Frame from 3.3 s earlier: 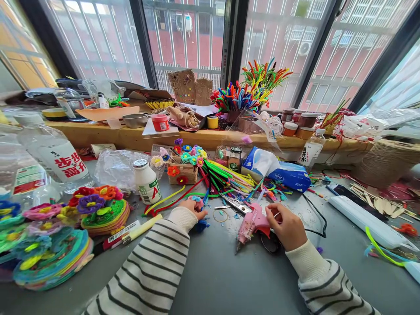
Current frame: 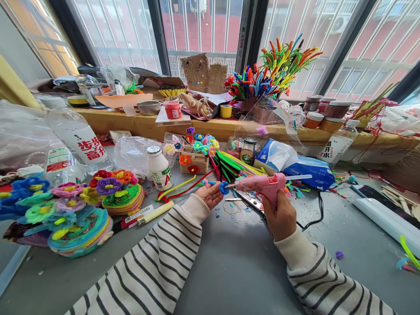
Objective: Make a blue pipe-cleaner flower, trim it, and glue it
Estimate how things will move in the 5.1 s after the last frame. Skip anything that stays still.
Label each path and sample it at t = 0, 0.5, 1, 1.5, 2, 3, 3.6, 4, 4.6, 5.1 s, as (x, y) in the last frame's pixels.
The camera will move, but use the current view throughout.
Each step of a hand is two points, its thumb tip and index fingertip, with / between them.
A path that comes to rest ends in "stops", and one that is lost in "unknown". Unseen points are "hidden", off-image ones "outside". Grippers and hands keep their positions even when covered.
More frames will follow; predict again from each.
right hand: (264, 196)/(268, 191) (264, 197)/(268, 192) (265, 198)/(268, 193) (266, 198)/(269, 189) (266, 198)/(270, 190) (259, 197)/(270, 195) (262, 198)/(268, 196) (262, 198)/(268, 193) (262, 197)/(268, 188) (263, 196)/(275, 185)

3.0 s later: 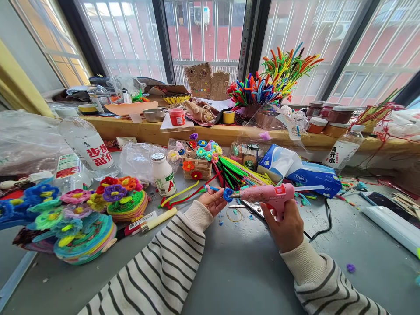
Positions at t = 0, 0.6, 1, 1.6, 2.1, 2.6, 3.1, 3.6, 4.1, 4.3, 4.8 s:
pink hot glue gun: (273, 194) (273, 194) (272, 193) (271, 194) (273, 194) (284, 185) (305, 185) (313, 183) (304, 208) stops
blue pipe-cleaner flower: (227, 194) (227, 195) (227, 194) (227, 193) (227, 193) (216, 198) (207, 182) (209, 182) (211, 183) (213, 186) (203, 185)
left hand: (222, 192)/(220, 190) (221, 192)/(220, 189) (221, 191)/(220, 189) (221, 192)/(220, 189) (220, 191)/(219, 189) (213, 193)/(212, 189) (204, 183)/(201, 176) (204, 182)/(201, 177) (207, 184)/(204, 177) (209, 185)/(207, 179) (203, 179)/(198, 176)
right hand: (264, 205)/(275, 202) (267, 205)/(273, 203) (267, 205)/(272, 201) (267, 204)/(273, 195) (268, 203)/(280, 192) (273, 198)/(284, 191) (307, 193)/(299, 192) (312, 203)/(306, 188) (313, 218)/(303, 213) (309, 200)/(308, 193) (215, 214)/(217, 215)

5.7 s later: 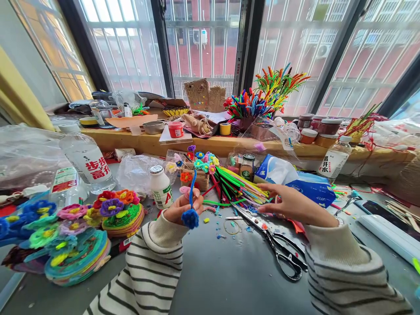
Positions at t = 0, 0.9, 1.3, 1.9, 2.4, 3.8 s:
blue pipe-cleaner flower: (190, 217) (202, 201) (210, 200) (216, 201) (218, 204) (218, 204)
small yellow pipe-cleaner piece: (206, 220) (222, 209) (231, 203) (221, 201) (220, 204) (218, 205)
left hand: (192, 208)/(196, 198) (199, 194)/(196, 190) (206, 196)/(202, 192) (211, 198)/(206, 195) (213, 200)/(208, 196) (213, 201)/(208, 196)
right hand: (260, 204)/(258, 186) (210, 220)/(210, 220) (235, 197)/(233, 197) (229, 201)/(230, 191) (228, 204)/(226, 197) (226, 205)/(224, 205)

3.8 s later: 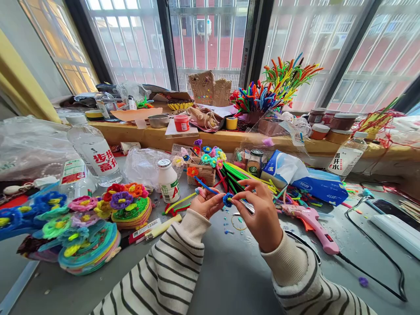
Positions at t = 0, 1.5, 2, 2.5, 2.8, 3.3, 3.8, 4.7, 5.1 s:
blue pipe-cleaner flower: (227, 199) (228, 199) (228, 199) (232, 203) (232, 205) (233, 205) (231, 206) (229, 212) (231, 210)
small yellow pipe-cleaner piece: (229, 199) (231, 200) (232, 203) (233, 206) (235, 206) (234, 208) (234, 207) hidden hidden
left hand: (222, 196)/(216, 191) (222, 197)/(216, 192) (224, 197)/(218, 193) (229, 199)/(222, 194) (229, 200)/(222, 194) (230, 201)/(223, 194) (228, 200)/(223, 194) (226, 200)/(223, 203) (228, 200)/(226, 202)
right hand: (236, 200)/(234, 200) (240, 196)/(238, 195) (235, 199)/(234, 199) (243, 197)/(239, 197) (241, 201)/(238, 202) (247, 197)/(243, 199) (259, 197)/(253, 199) (251, 194)/(248, 205) (252, 195)/(248, 198)

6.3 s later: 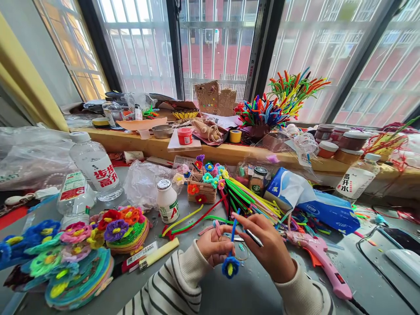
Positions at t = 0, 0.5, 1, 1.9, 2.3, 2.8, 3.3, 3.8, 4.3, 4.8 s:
blue pipe-cleaner flower: (230, 264) (222, 217) (214, 208) (217, 210) (221, 209) (224, 211) (229, 216) (223, 211) (226, 213) (230, 215)
small yellow pipe-cleaner piece: (230, 269) (221, 213) hidden hidden hidden (224, 208) (229, 213) (223, 207) (227, 210) (230, 211)
small silver scissors: (244, 240) (244, 240) (244, 240) (241, 234) (246, 222) (242, 238) (241, 236) (239, 227) stops
left hand: (232, 244)/(235, 234) (225, 230)/(227, 225) (225, 224)/(221, 225) (222, 217)/(221, 226) (229, 224)/(225, 227) (232, 228)/(232, 229) (235, 234)/(234, 238) (230, 229)/(228, 228) (233, 231)/(229, 229) (236, 233)/(230, 234)
right hand: (244, 233)/(236, 217) (237, 239)/(236, 242) (287, 219)/(275, 203) (246, 234)/(242, 233) (248, 234)/(243, 235) (251, 226)/(250, 225) (259, 222)/(257, 219) (256, 231)/(249, 230) (241, 244)/(236, 244) (239, 234)/(236, 236)

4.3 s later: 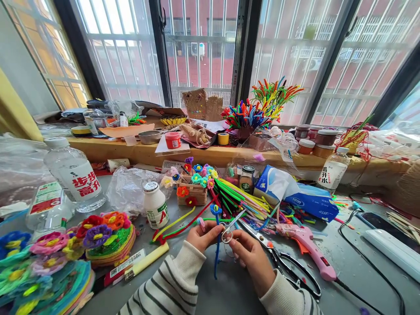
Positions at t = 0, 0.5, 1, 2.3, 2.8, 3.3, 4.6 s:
blue pipe-cleaner flower: (216, 211) (219, 213) (215, 212) (196, 198) (194, 198) (189, 199) (207, 190)
small silver scissors: (231, 227) (231, 225) (235, 231) (218, 268) (220, 274) (221, 265) (224, 259)
left hand: (222, 228)/(219, 227) (226, 229)/(221, 233) (223, 225)/(221, 227) (208, 220)/(210, 218) (208, 219)/(209, 217) (204, 216)/(205, 213) (212, 219)/(213, 212)
right hand: (231, 239)/(227, 241) (229, 230)/(227, 234) (230, 231)/(234, 234) (216, 298)/(220, 293) (209, 291)/(229, 294) (211, 282)/(232, 289) (215, 272)/(232, 279)

